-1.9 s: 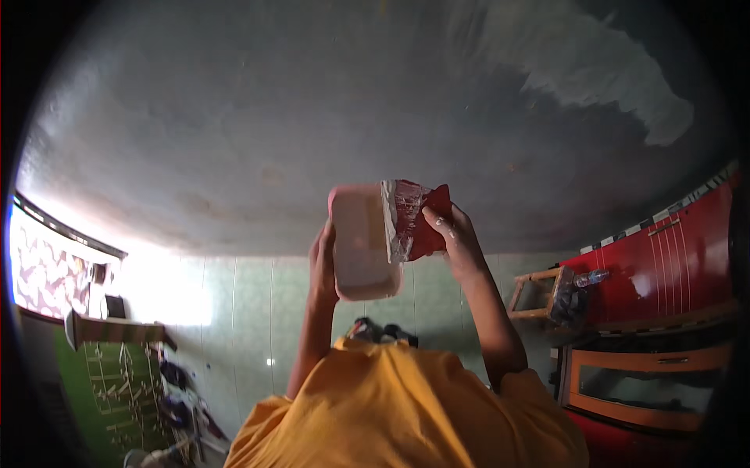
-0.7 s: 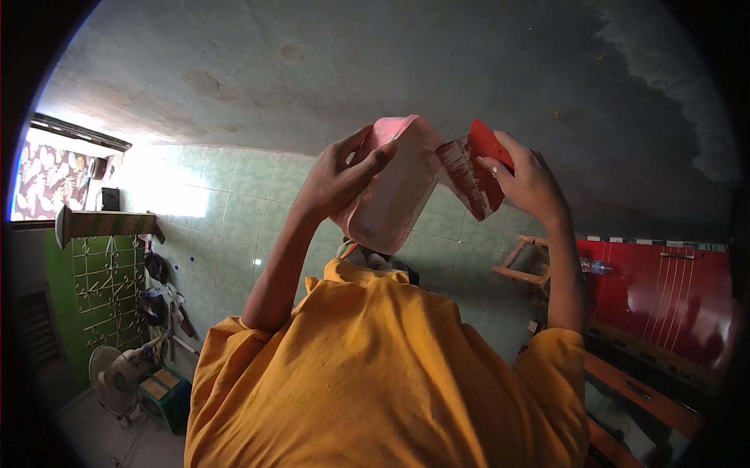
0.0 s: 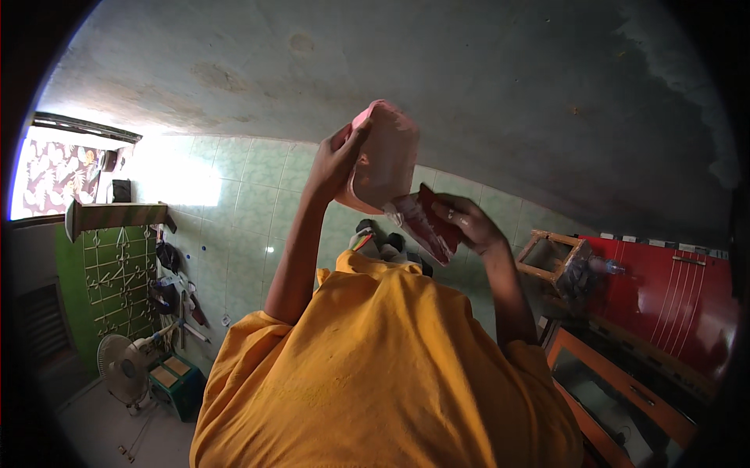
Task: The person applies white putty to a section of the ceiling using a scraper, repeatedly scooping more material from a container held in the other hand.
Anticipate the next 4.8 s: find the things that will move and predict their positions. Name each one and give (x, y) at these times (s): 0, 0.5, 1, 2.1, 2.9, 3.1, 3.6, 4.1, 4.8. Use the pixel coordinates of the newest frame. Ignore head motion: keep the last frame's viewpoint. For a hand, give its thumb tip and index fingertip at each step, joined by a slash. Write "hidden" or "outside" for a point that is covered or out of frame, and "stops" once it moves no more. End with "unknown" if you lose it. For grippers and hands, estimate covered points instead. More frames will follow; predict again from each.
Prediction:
pink plastic putty container: (381, 158) (389, 160) (387, 169) (374, 158) (367, 141) (365, 143) (361, 150) (361, 154) (367, 160)
red plastic putty scraper: (427, 223) hidden outside outside outside (508, 27) (485, 31) (511, 48) (545, 35)
left hand: (365, 120)/(370, 129) (354, 128)/(370, 125) (355, 138)/(372, 136) (344, 127)/(361, 127) (341, 106)/(357, 108) (341, 109)/(359, 114) (336, 115)/(356, 119) (338, 118)/(357, 124) (344, 125)/(361, 130)

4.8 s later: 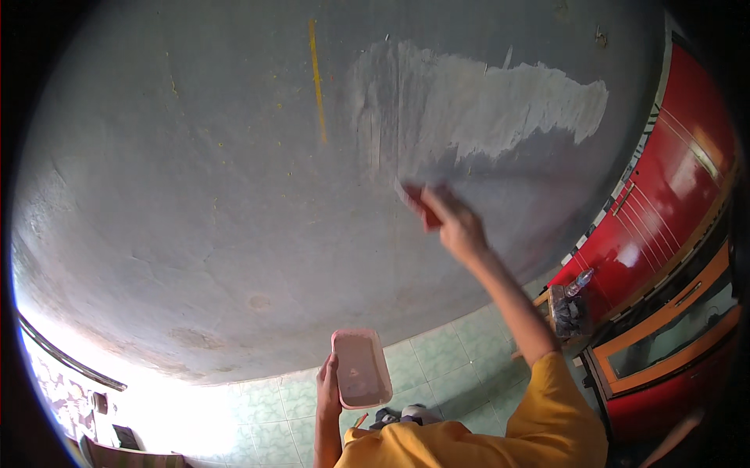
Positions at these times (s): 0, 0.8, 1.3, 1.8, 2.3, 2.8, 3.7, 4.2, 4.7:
pink plastic putty container: (361, 369) (368, 372) (353, 364) (332, 377) (329, 367) (335, 366) (338, 360) (350, 366) (364, 369)
red plastic putty scraper: (422, 204) (448, 89) (402, 130) (344, 205) (362, 230) (380, 240) (396, 47) (440, 36) (486, 56)
left hand: (330, 353)/(342, 349) (335, 361)/(344, 355) (322, 350)/(335, 344) (299, 362)/(314, 357) (297, 351)/(313, 348) (304, 351)/(320, 346) (305, 348)/(320, 345) (318, 351)/(333, 346) (332, 354)/(347, 350)
right hand: (442, 208)/(427, 188) (467, 109)/(454, 76) (424, 141)/(407, 106) (371, 204)/(351, 185) (381, 232)/(362, 216) (395, 239)/(381, 222) (428, 65)/(404, 35) (468, 55)/(451, 21) (506, 70)/(493, 42)

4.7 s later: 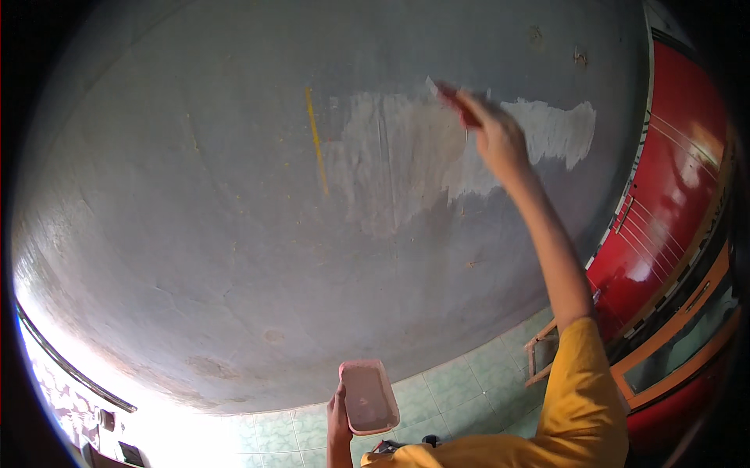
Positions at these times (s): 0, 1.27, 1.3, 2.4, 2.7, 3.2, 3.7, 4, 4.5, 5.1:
pink plastic putty container: (368, 397) (365, 400) (360, 401) (315, 414) (313, 412) (330, 410) (342, 412) (347, 412) (358, 415) (361, 417)
red plastic putty scraper: (457, 105) (381, 174) (380, 203) (325, 188) (325, 210) (341, 249) (351, 256) (371, 138) (404, 131) (378, 171)
left hand: (338, 382)/(353, 380) (333, 389)/(345, 383) (328, 389)/(339, 383) (286, 398)/(303, 397) (286, 396)/(303, 396) (299, 393)/(316, 391) (311, 398)/(327, 395) (315, 398)/(330, 396) (327, 405)/(339, 401) (329, 407)/(342, 402)
right hand: (477, 115)/(462, 91) (400, 182)/(379, 159) (394, 204)/(376, 185) (343, 191)/(322, 171) (355, 213)/(330, 193) (366, 247)/(345, 232) (369, 255)/(354, 240) (389, 145)/(369, 123) (425, 143)/(407, 122) (390, 176)/(376, 153)

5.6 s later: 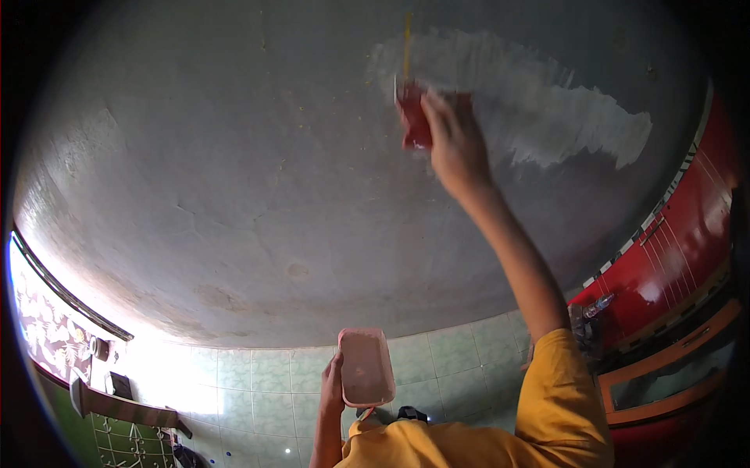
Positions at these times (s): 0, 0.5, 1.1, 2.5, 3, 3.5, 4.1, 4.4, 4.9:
pink plastic putty container: (366, 367) (336, 342) (332, 340) (406, 330) (383, 311) (380, 322) (377, 331) stops
red plastic putty scraper: (423, 112) (389, 253) (379, 308) (456, 317) (433, 345) (472, 111) (438, 80) (407, 216) (392, 219)
left hand: (336, 351)/(350, 349) (303, 325)/(319, 318) (296, 318)/(313, 311) (400, 297)/(390, 298) (363, 287)/(366, 291) (357, 304)/(360, 299) (353, 312)/(360, 308) (349, 315)/(355, 310) (347, 316)/(355, 310)
right hand: (434, 124)/(426, 93) (396, 245)/(393, 248) (383, 322)/(377, 305) (456, 307)/(450, 296) (438, 328)/(429, 329) (483, 135)/(484, 102) (459, 100)/(443, 67) (425, 219)/(409, 201) (407, 217)/(391, 201)

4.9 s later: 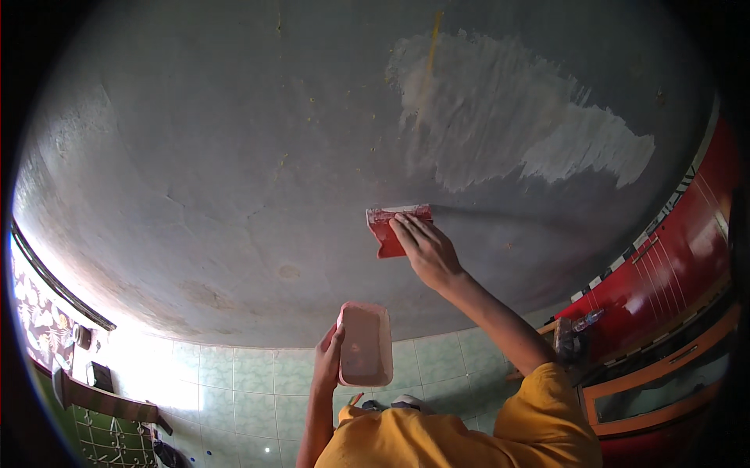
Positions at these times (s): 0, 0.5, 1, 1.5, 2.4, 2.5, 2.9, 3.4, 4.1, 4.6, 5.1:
pink plastic putty container: (364, 344) (355, 352) (355, 365) (354, 373) (311, 361) (313, 361) (308, 360) (305, 366) stops
red plastic putty scraper: (395, 228) (385, 230) (384, 211) (377, 172) (369, 98) (367, 156) (378, 91) (356, 143) (349, 100) (369, 95) (389, 121)
left hand: (340, 326)/(347, 319) (328, 334)/(335, 327) (329, 348)/(336, 340) (326, 354)/(335, 345) (285, 340)/(297, 334) (287, 339)/(299, 333) (284, 338)/(297, 332) (280, 344)/(293, 339) stops
right hand: (410, 228)/(396, 209) (397, 234)/(382, 214) (394, 220)/(380, 197) (387, 183)/(374, 157) (399, 127)/(380, 78) (377, 167)/(367, 133) (410, 116)/(383, 71) (379, 152)/(362, 124) (379, 112)/(357, 82) (394, 110)/(376, 78) (413, 147)/(396, 110)

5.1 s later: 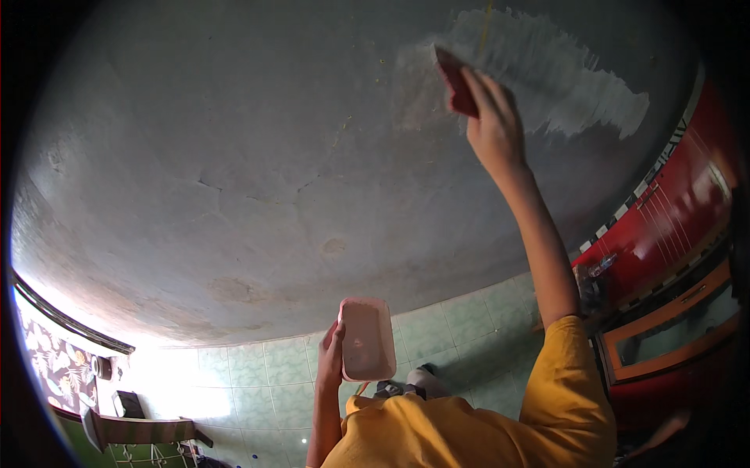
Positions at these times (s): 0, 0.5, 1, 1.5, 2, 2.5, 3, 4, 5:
red plastic putty scraper: (456, 82) (465, 81) (446, 131) (439, 139) (433, 147) (425, 165) (420, 219) (446, 61) (429, 37)
left hand: (339, 323)/(348, 316) (341, 322)/(351, 318) (345, 324)/(354, 321) (344, 323)/(351, 316) (341, 316)/(350, 309) (346, 315)/(356, 311) stops
right hand: (478, 106)/(465, 72) (483, 99)/(474, 63) (467, 148)/(458, 116) (461, 151)/(450, 120) (454, 150)/(440, 128) (449, 166)/(432, 145) (438, 215)/(425, 197) (467, 71)/(453, 46) (450, 49)/(436, 19)

